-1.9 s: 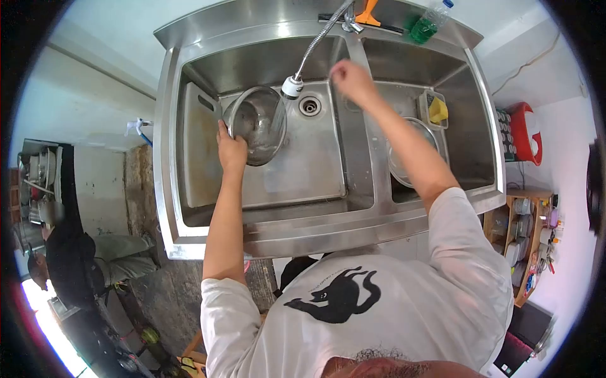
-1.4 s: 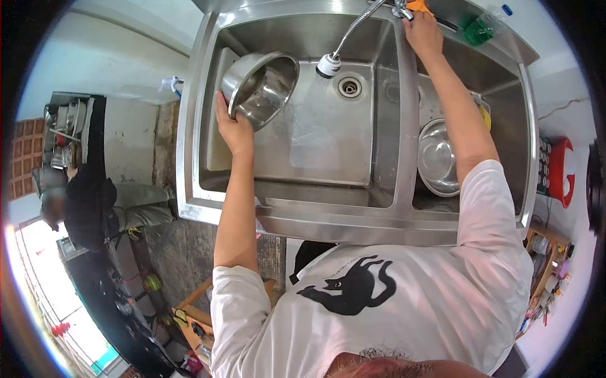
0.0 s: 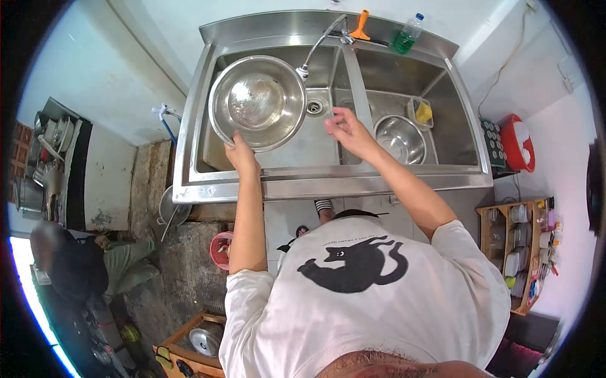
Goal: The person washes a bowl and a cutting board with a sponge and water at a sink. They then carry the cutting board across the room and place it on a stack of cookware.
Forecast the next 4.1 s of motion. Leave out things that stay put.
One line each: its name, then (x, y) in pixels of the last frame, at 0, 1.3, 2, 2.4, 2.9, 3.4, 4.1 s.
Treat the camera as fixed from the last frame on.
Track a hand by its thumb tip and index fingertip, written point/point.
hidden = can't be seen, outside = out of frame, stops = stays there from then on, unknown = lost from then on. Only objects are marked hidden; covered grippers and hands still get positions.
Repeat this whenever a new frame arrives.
stainless steel bowl: (258, 103) (310, 116) (294, 128) (303, 123) (293, 117) (286, 115) (276, 107)
yellow sponge: (423, 113) (423, 113) (422, 110) (428, 94) (291, 109) (290, 84) (296, 75)
left hand: (236, 133)/(238, 130) (304, 123)/(299, 130) (280, 123)/(279, 129) (286, 107)/(289, 114) (270, 98)/(280, 111) (269, 98)/(273, 115) (245, 102)/(248, 114)
right hand: (327, 125)/(333, 112) (387, 95)/(386, 98) (421, 111)/(430, 106) (433, 97)/(431, 95) (291, 120)/(293, 95) (288, 92)/(288, 80) (295, 78)/(295, 72)

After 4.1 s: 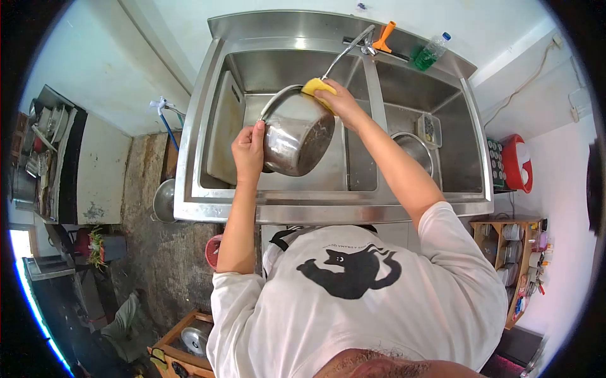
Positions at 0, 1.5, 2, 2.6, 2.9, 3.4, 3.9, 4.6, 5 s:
stainless steel bowl: (297, 130) (306, 139) (310, 136) (274, 116) (296, 136) (280, 135) (279, 126) (283, 116) (277, 122)
yellow sponge: (317, 89) (298, 94) (311, 90) (285, 144) (275, 100) (305, 91) (278, 126) (270, 147) (280, 152)
left hand: (263, 122)/(264, 135) (280, 117)/(290, 136) (272, 122)/(284, 138) (241, 119)/(257, 115) (265, 118)/(276, 129) (227, 121)/(240, 126) (252, 117)/(262, 129) (259, 146)/(256, 132) (251, 147)/(242, 128)
right hand: (317, 95)/(316, 87) (303, 98)/(299, 88) (313, 91)/(309, 89) (293, 145)/(295, 130) (283, 100)/(278, 83) (297, 88)/(292, 85) (276, 132)/(284, 114) (283, 142)/(274, 132) (292, 152)/(284, 143)

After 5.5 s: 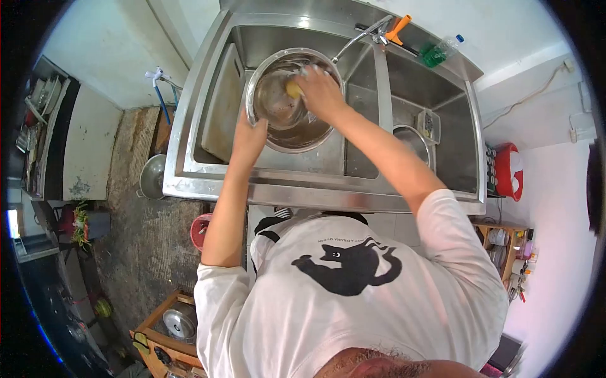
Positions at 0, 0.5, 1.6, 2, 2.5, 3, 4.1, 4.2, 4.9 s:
stainless steel bowl: (294, 100) (289, 88) (273, 95) (278, 98) (281, 106) (276, 105) (295, 96) (294, 98) (290, 105)
yellow sponge: (294, 88) (277, 111) (275, 134) (277, 139) (296, 82) (405, 100) hidden hidden (430, 126)
left hand: (262, 120)/(255, 100) (255, 107)/(244, 85) (233, 100)/(224, 87) (238, 106)/(228, 94) (243, 110)/(233, 96) (247, 111)/(241, 104) (277, 96)/(265, 96) (276, 98)/(265, 98) (276, 101)/(266, 101)
right hand: (303, 96)/(298, 79) (287, 117)/(277, 105) (289, 142)/(278, 125) (282, 147)/(274, 127) (302, 89)/(291, 76) (419, 93)/(425, 93) (386, 39)/(382, 41) (383, 41)/(380, 43) (317, 78)/(312, 78)

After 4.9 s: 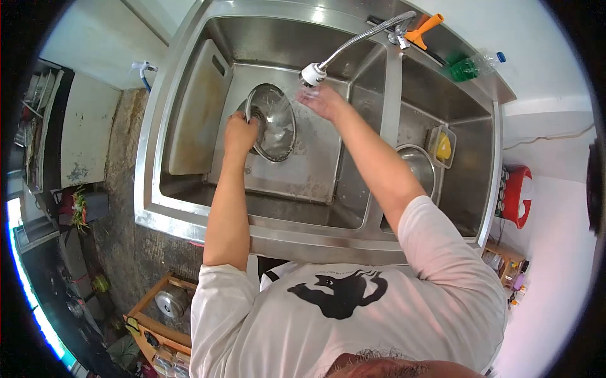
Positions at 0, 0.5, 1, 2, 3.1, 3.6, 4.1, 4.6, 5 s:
stainless steel bowl: (271, 122) (263, 121) (263, 126) (267, 152) (271, 128) (272, 126) (276, 137) (278, 124) (291, 115)
left hand: (253, 119)/(242, 116) (253, 115)/(241, 116) (261, 119)/(251, 118) (260, 138)/(252, 135) (250, 105)/(254, 113) (239, 110)/(243, 115) (235, 116)/(231, 131) (242, 102)/(244, 113) (254, 94)/(266, 104)
right hand: (310, 84)/(304, 84) (283, 86)/(286, 87) (336, 65)/(327, 57) (309, 73)/(319, 63) (312, 77)/(322, 68) (308, 108)/(309, 90) (285, 109)/(291, 109) (341, 61)/(322, 60) (311, 69)/(317, 56)

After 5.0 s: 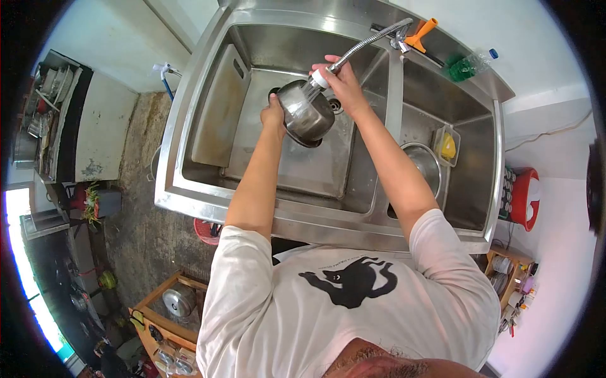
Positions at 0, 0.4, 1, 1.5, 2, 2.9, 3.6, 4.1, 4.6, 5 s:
stainless steel bowl: (305, 112) (314, 118) (270, 109) (277, 110) (302, 125) (277, 101) (288, 124) (319, 132) (318, 108) (294, 99)
left hand: (272, 93)/(283, 103) (280, 89)/(288, 105) (226, 115)/(241, 120) (244, 128)/(251, 123) (267, 107)/(260, 118) (251, 111)/(237, 93) (252, 118)/(247, 111) (299, 121)/(291, 117) (290, 98)/(282, 100) (264, 95)/(259, 93)
right hand: (322, 67)/(327, 58) (312, 75)/(324, 58) (317, 80)/(329, 64) (314, 106)/(307, 114) (282, 126)/(291, 122) (280, 134)/(281, 131) (316, 119)/(320, 118) (341, 133)/(349, 122) (349, 110)/(356, 102) (324, 96)/(329, 91)

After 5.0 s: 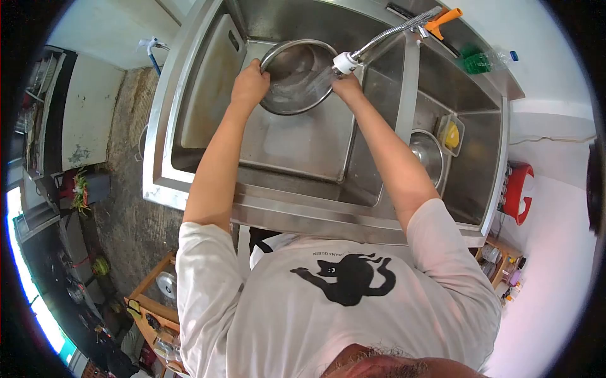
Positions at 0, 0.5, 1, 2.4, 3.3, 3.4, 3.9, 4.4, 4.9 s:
stainless steel bowl: (298, 77) (294, 102) (329, 105) (301, 116) (253, 108) (249, 98) hidden hidden hidden
left hand: (265, 72)/(258, 70) (269, 88)/(255, 80) (318, 79)/(319, 87) (294, 80)/(289, 92) (205, 95)/(214, 96) (202, 98)/(216, 95) unknown
right hand: (331, 75)/(336, 70) (323, 90)/(328, 85) (320, 121)/(319, 112) (421, 38)/(432, 35) (428, 80)/(426, 78) (439, 155)/(437, 148) (409, 303)/(407, 298) (369, 318)/(369, 314) (354, 335)/(354, 332)

